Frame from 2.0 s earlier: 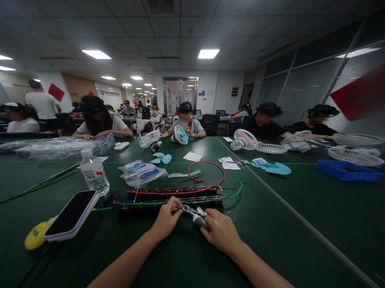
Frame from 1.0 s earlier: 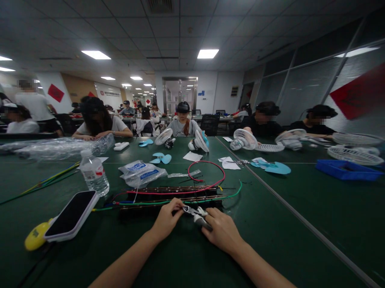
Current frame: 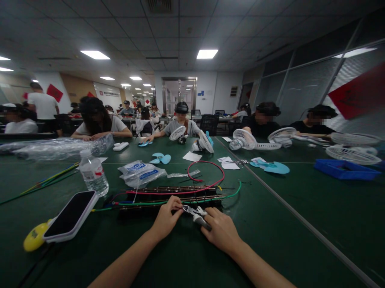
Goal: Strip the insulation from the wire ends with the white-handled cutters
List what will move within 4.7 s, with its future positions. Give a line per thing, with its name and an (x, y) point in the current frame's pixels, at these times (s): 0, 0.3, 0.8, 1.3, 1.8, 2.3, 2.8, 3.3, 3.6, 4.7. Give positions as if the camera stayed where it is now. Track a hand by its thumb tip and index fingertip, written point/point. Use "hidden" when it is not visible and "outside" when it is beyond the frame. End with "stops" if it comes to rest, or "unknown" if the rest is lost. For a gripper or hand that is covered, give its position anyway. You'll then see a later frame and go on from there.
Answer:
right hand: (204, 225)/(204, 223) (204, 226)/(202, 219) (202, 224)/(202, 222) (204, 224)/(204, 221) (204, 226)/(201, 215) (203, 225)/(203, 219) stops

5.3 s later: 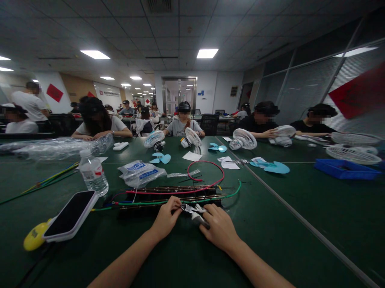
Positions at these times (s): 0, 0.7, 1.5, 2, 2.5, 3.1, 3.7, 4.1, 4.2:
right hand: (202, 224)/(203, 218) (204, 225)/(203, 215) (203, 225)/(205, 221) (203, 226)/(206, 226) (204, 226)/(205, 224) stops

